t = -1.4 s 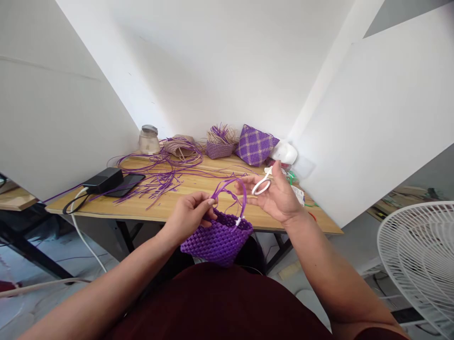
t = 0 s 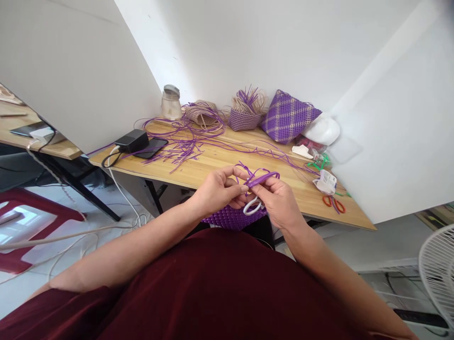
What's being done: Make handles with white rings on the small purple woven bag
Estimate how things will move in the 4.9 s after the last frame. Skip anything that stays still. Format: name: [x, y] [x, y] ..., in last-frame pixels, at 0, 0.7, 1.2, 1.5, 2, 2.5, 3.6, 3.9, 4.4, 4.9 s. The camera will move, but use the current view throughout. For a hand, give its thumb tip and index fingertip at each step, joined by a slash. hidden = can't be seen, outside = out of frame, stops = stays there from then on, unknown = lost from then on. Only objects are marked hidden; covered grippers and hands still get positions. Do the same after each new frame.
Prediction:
small purple woven bag: [233, 216] [231, 217] [230, 214] [212, 201] [231, 217] [228, 217] [225, 209] [225, 210] [214, 199] [223, 208]
white tape ring: [253, 206] [251, 208] [255, 200] [270, 202] [257, 200] [239, 202] [249, 213] [248, 215] [247, 208] [236, 176]
left hand: [254, 188]/[248, 180] [247, 185]/[244, 185] [241, 186]/[244, 185] [240, 193]/[246, 193] [240, 193]/[241, 192] [241, 186]/[240, 185] [241, 191]/[245, 189] [245, 194]/[244, 193] [239, 192]/[241, 195] [238, 195]/[240, 197]
right hand: [249, 182]/[245, 182] [247, 188]/[245, 187] [257, 200]/[251, 197] [253, 182]/[263, 189] [238, 190]/[245, 197] [251, 198]/[245, 186] [245, 190]/[248, 197] [246, 189]/[249, 197] [244, 192]/[244, 198] [253, 173]/[242, 178]

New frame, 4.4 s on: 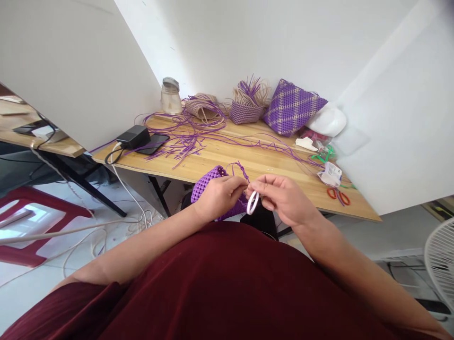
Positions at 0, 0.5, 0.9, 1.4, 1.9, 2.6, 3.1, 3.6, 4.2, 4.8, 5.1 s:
small purple woven bag: [219, 194] [228, 202] [232, 209] [231, 211] [230, 210] [228, 210] [227, 209] [227, 208] [232, 203] [235, 209] [235, 209]
white tape ring: [253, 202] [240, 170] [245, 205] [236, 205] [238, 205] [225, 179] [225, 175] [228, 174] [247, 201] [236, 187] [233, 171]
left hand: [244, 186]/[246, 189] [243, 189]/[244, 191] [247, 190]/[245, 190] [246, 181]/[241, 184] [244, 179]/[241, 180] [241, 189]/[237, 192] [243, 188]/[237, 188] [242, 189]/[239, 187] [242, 187]/[235, 183] [242, 172]/[236, 177] [242, 176]/[242, 181]
right hand: [250, 185]/[249, 192] [258, 166]/[246, 172] [257, 175]/[252, 175] [249, 197]/[248, 195] [243, 188]/[244, 193] [245, 173]/[238, 174] [246, 185]/[236, 183] [247, 188]/[242, 187] [242, 183]/[255, 185] [248, 182]/[246, 184] [249, 187]/[248, 190]

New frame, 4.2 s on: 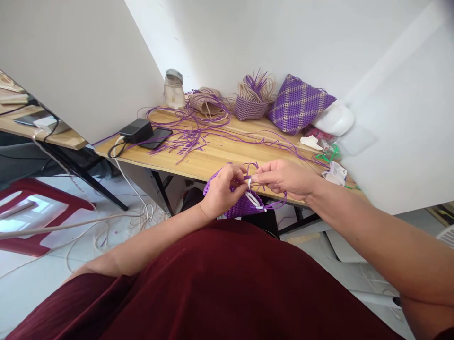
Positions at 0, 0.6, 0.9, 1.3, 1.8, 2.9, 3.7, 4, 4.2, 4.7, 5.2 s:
small purple woven bag: [238, 200] [241, 206] [240, 207] [240, 208] [241, 205] [239, 207] [239, 207] [242, 205] [243, 204] [244, 208] [242, 208]
white tape ring: [253, 199] [242, 184] [239, 168] [247, 167] [252, 196] [252, 166] [251, 177] [248, 184] [260, 208] [241, 197] [245, 181]
left hand: [249, 185]/[241, 181] [249, 169]/[242, 174] [248, 173]/[248, 179] [254, 177]/[251, 181] [246, 191]/[248, 184] [253, 178]/[253, 174] [250, 179]/[254, 168] [246, 196]/[254, 186] [250, 193]/[257, 184] [254, 188]/[253, 189] [250, 188]/[251, 190]
right hand: [250, 180]/[262, 183] [255, 179]/[253, 182] [256, 185]/[255, 188] [255, 191]/[247, 190] [256, 190]/[264, 194] [261, 187]/[253, 187] [260, 189]/[261, 193] [259, 191]/[266, 192] [261, 190]/[267, 191] [261, 188]/[261, 191] [264, 194]/[260, 198]

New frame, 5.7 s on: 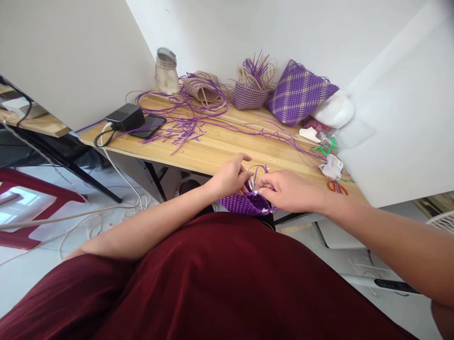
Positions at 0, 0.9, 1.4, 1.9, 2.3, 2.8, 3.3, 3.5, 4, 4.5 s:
small purple woven bag: [244, 203] [253, 202] [247, 203] [250, 206] [255, 206] [255, 203] [255, 204] [256, 204] [255, 202] [255, 200]
white tape ring: [251, 184] [246, 196] [249, 176] [254, 179] [262, 200] [265, 196] [262, 199] [264, 197] [265, 195] [261, 200]
left hand: [252, 174]/[253, 162] [257, 188]/[256, 189] [255, 182]/[255, 186] [255, 186]/[258, 187] [257, 181]/[262, 175] [262, 190]/[258, 179] [263, 192]/[267, 189] [263, 188]/[267, 186] stops
right hand: [262, 190]/[263, 197] [267, 184]/[265, 188] [262, 186]/[262, 191] [262, 193]/[262, 197] [268, 192]/[272, 196] [266, 183]/[271, 184] [267, 187]/[275, 183] [269, 186]/[277, 182] [266, 181]/[278, 181] [266, 181]/[275, 181]

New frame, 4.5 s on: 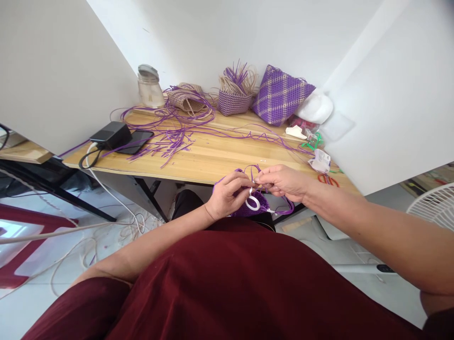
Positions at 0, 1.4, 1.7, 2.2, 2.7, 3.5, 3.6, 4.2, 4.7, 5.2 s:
small purple woven bag: [247, 203] [237, 203] [231, 201] [225, 202] [226, 191] [253, 142] [252, 142] [250, 137] [247, 131] [251, 131]
white tape ring: [253, 203] [235, 181] [235, 181] [211, 175] [226, 140] [261, 139] [259, 139] [256, 147] [260, 150] [267, 152]
left hand: [251, 190]/[255, 187] [250, 176]/[242, 179] [246, 168]/[239, 172] [225, 167]/[220, 168] [243, 128]/[236, 128] [270, 127]/[267, 130] [270, 128]/[268, 132] [261, 135]/[264, 137] [265, 139]/[270, 140] [268, 141]/[272, 142]
right hand: [256, 184]/[264, 183] [246, 185]/[245, 188] [252, 182]/[248, 180] [244, 203]/[248, 211] [270, 149]/[265, 152] [263, 102]/[259, 93] [262, 105]/[257, 95] [254, 101]/[248, 89] [257, 95]/[250, 91] [286, 118]/[278, 129]

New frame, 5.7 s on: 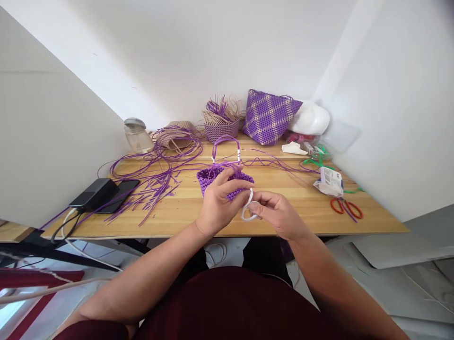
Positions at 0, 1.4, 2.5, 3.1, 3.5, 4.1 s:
small purple woven bag: [223, 183] [219, 189] [216, 195] stops
white tape ring: [250, 212] hidden hidden [279, 197] hidden hidden
left hand: [248, 190]/[253, 187] [222, 177]/[226, 173] [200, 156]/[203, 168] [212, 163]/[202, 144] [220, 174]/[223, 173] [216, 171]/[217, 175]
right hand: [247, 205]/[244, 206] [248, 171]/[247, 161] [227, 166]/[224, 164] [228, 175]/[230, 176] [226, 167]/[231, 169] [230, 169]/[230, 176]

